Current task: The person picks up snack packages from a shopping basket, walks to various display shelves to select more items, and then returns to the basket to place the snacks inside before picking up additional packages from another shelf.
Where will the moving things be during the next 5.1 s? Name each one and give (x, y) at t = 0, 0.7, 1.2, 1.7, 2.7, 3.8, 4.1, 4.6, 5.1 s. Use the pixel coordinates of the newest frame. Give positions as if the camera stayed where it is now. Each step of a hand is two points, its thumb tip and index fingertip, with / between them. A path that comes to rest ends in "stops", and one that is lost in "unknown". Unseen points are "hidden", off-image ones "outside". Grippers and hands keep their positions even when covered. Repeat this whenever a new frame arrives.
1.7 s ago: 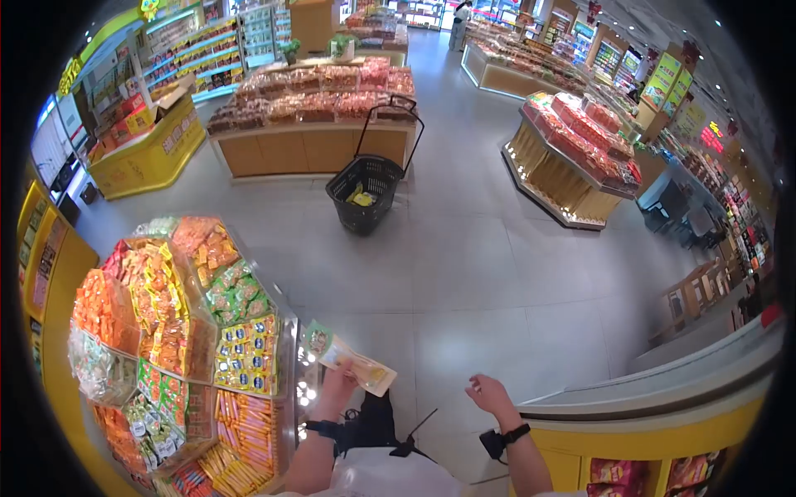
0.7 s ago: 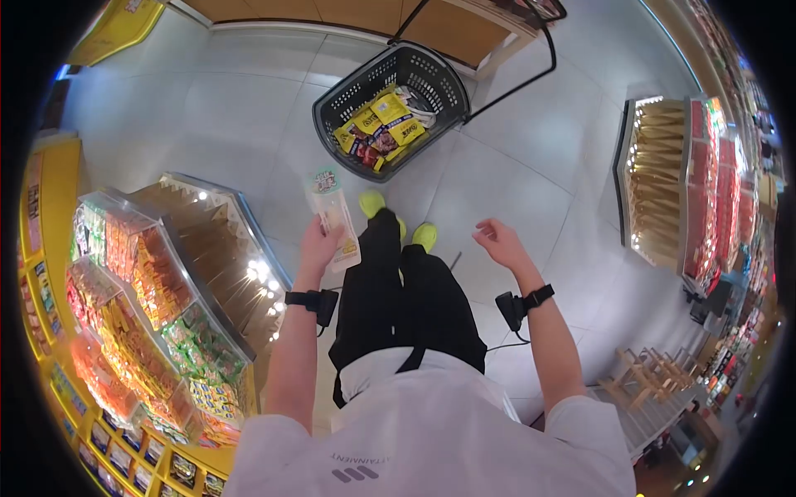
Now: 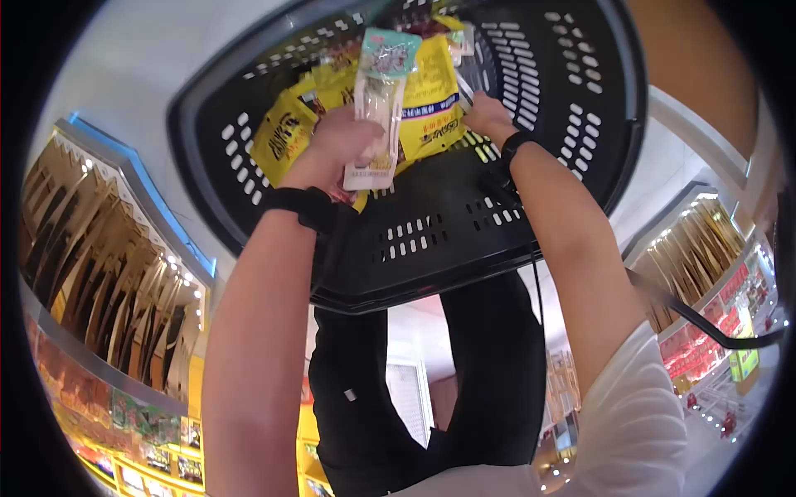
clear snack pack with teal top: (379, 109) (337, 152) (413, 116) (381, 160) (390, 160) (413, 198) (414, 197) (417, 199) (420, 202)
second clear snack pack with teal top: (464, 89) (357, 120) (460, 121) hidden hidden hidden hidden hidden hidden
yellow meat snack pouch: (429, 99) (429, 99) (390, 74) (457, 74) (457, 84) stops
second yellow meat snack pouch: hidden hidden hidden (373, 72) (331, 104) (343, 151) (344, 152) (342, 160) (340, 165)
left hand: (378, 129)/(375, 121) (366, 142)/(368, 134) (381, 131)/(385, 94) (367, 182)/(353, 150) (360, 180)/(354, 158) (380, 222)/(381, 196) (381, 222)/(383, 195) (386, 208)/(389, 203) (388, 218)/(390, 207)
right hand: (464, 115)/(478, 102) (409, 175)/(413, 137) (380, 127)/(378, 97) (458, 46)/(456, 44) (349, 93)/(354, 54) (383, 112)/(404, 70) (362, 104)/(417, 72) (352, 114)/(389, 80) (348, 131)/(361, 112)

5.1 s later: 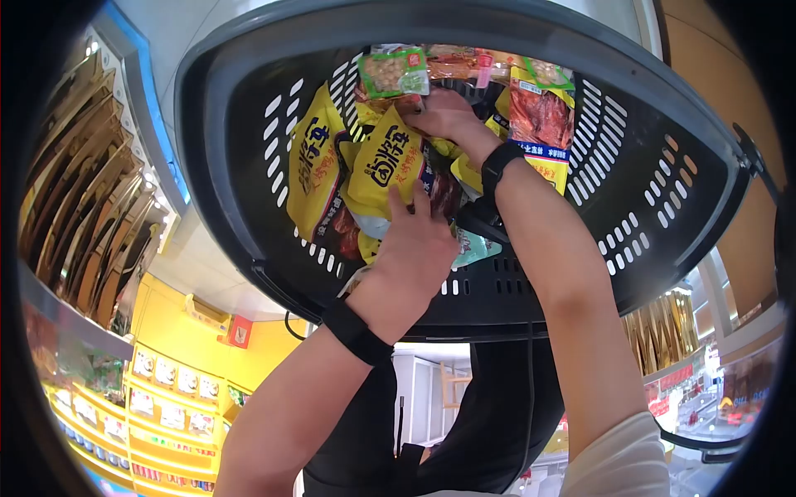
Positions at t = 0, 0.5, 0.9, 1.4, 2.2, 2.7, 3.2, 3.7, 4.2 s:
clear snack pack with teal top: (470, 248) (488, 285) (450, 239) hidden hidden hidden hidden hidden hidden
second yellow meat snack pouch: (398, 171) (411, 204) (410, 153) (485, 305) hidden hidden hidden hidden hidden
orange-topped snack pack: hidden hidden (605, 138) (725, 346) hidden hidden hidden hidden hidden
left hand: (431, 253)/(434, 238) (440, 285)/(438, 269) (422, 229)/(419, 216) (564, 434)/(577, 333) unknown
right hand: (407, 120)/(426, 102) (429, 147)/(420, 143) (587, 216)/(570, 187) (665, 399)/(674, 347) unknown

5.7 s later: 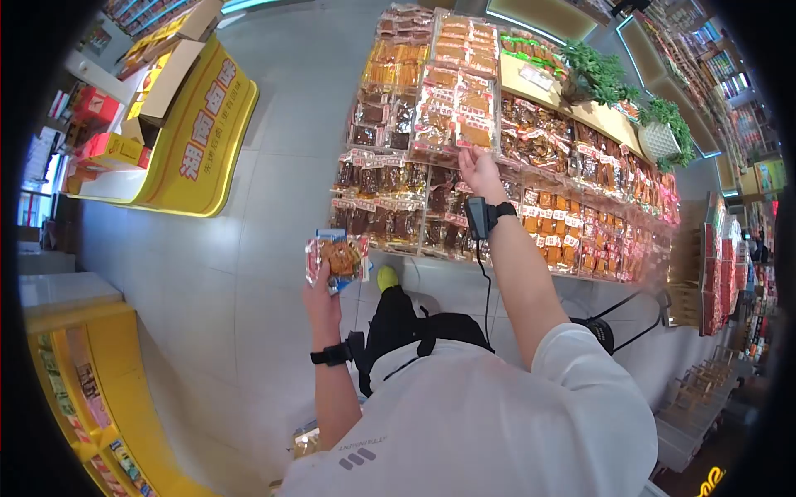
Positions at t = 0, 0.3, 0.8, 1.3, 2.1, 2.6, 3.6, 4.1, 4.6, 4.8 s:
red-label spicy snack pack: (338, 258) (372, 195) (470, 219) (576, 317) (570, 457) outside (637, 453) (660, 434) (693, 390) (703, 377)
blue and white snack packet: (331, 235) (371, 165) (446, 196) (515, 281) (569, 437) (576, 494) (604, 490) (668, 432) (699, 390) (709, 367)
second blue and white snack packet: hidden (363, 217) (450, 240) (519, 308) (573, 453) (582, 489) (617, 481) (664, 426) (696, 381) (705, 360)
left hand: (327, 263)/(324, 254) (356, 192)/(354, 185) (441, 217)/(442, 204) (502, 297)/(504, 282) (575, 426)/(569, 428) (579, 492)/(576, 491) (618, 486)/(613, 483) (666, 428)/(664, 426) (696, 388)/(696, 380) (707, 374)/(707, 363)
right hand: (474, 146)/(470, 146) (426, 181)/(431, 177) (485, 231)/(482, 229) (588, 334)/(585, 324) (569, 452)/(580, 447) outside/(570, 493) (604, 491)/(602, 489) (669, 432)/(667, 432) (699, 391)/(698, 389) (711, 367)/(710, 365)

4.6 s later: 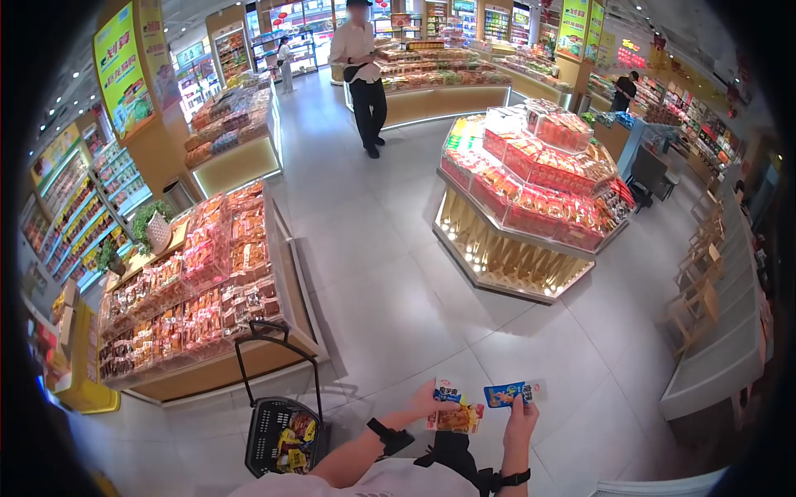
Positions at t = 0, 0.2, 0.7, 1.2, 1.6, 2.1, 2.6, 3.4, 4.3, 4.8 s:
red-label spicy snack pack: (455, 417) (475, 366) (438, 240) (428, 156) (425, 124) (406, 108) (423, 97) (458, 88) (526, 94) (540, 98)
blue and white snack packet: (514, 394) (481, 329) (460, 189) (450, 142) (434, 115) (453, 90) (469, 89) (494, 91) (533, 120) (525, 128)
second blue and white snack packet: (445, 394) (443, 334) (435, 224) (427, 148) (426, 117) (451, 88) (469, 88) (497, 91) hidden hidden
left hand: (457, 408)/(452, 390) (481, 351)/(477, 327) (432, 228)/(429, 224) (425, 150)/(425, 148) (424, 120)/(424, 120) (406, 104)/(408, 106) (424, 93)/(425, 96) (459, 85)/(460, 89) (530, 92)/(530, 94) (544, 98)/(545, 99)
right hand: (515, 395)/(510, 393) (492, 322)/(487, 322) (468, 185)/(461, 187) (451, 140)/(449, 143) (434, 114)/(437, 116) (453, 88)/(458, 89) (469, 87)/(475, 89) (495, 90)/(498, 91) (532, 119)/(532, 121) (526, 126)/(525, 128)

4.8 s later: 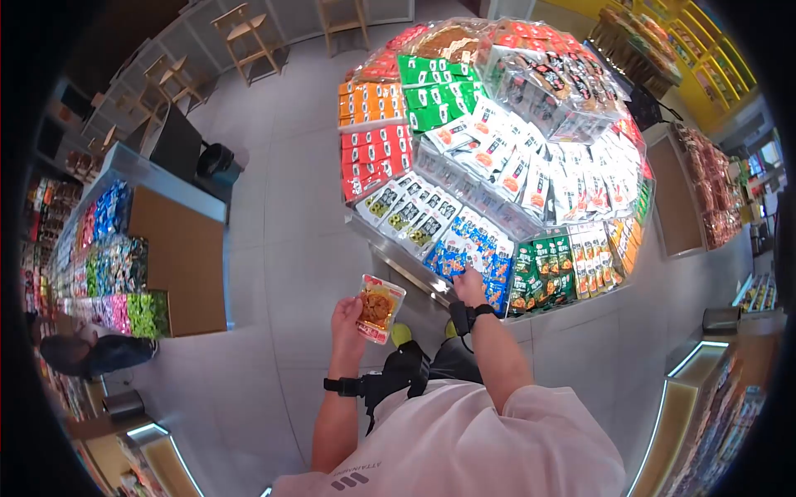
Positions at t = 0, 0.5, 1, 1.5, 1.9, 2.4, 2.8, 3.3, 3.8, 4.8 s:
red-label spicy snack pack: (378, 308) (375, 308) (417, 314) (538, 358) (609, 357) (672, 335) (697, 321) (735, 272) (728, 232) hidden
blue and white snack packet: (470, 258) (472, 268) (489, 274) hidden hidden hidden hidden hidden hidden hidden
left hand: (357, 301)/(355, 299) (361, 297)/(360, 296) (400, 300)/(398, 297) (532, 346)/(528, 336) (609, 359)/(609, 349) (675, 333)/(671, 334) (699, 320)/(695, 321) (733, 269)/(732, 270) (726, 219)/(724, 219) (655, 122)/(651, 124)
right hand: (456, 270)/(460, 269) (470, 267)/(473, 262) (489, 277)/(502, 266) (552, 358)/(547, 348) (602, 371)/(600, 364) (673, 342)/(670, 339) (696, 333)/(694, 331) (735, 279)/(733, 279) (729, 236)/(727, 237) (703, 178)/(703, 182)

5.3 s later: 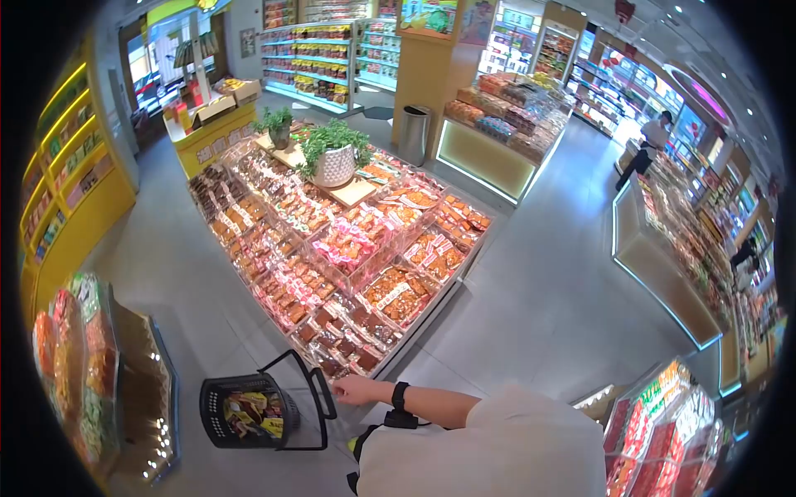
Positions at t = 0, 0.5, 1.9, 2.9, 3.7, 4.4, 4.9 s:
yellow meat snack pouch: hidden hidden (255, 403) (279, 417) (273, 416) (268, 416) (274, 423)

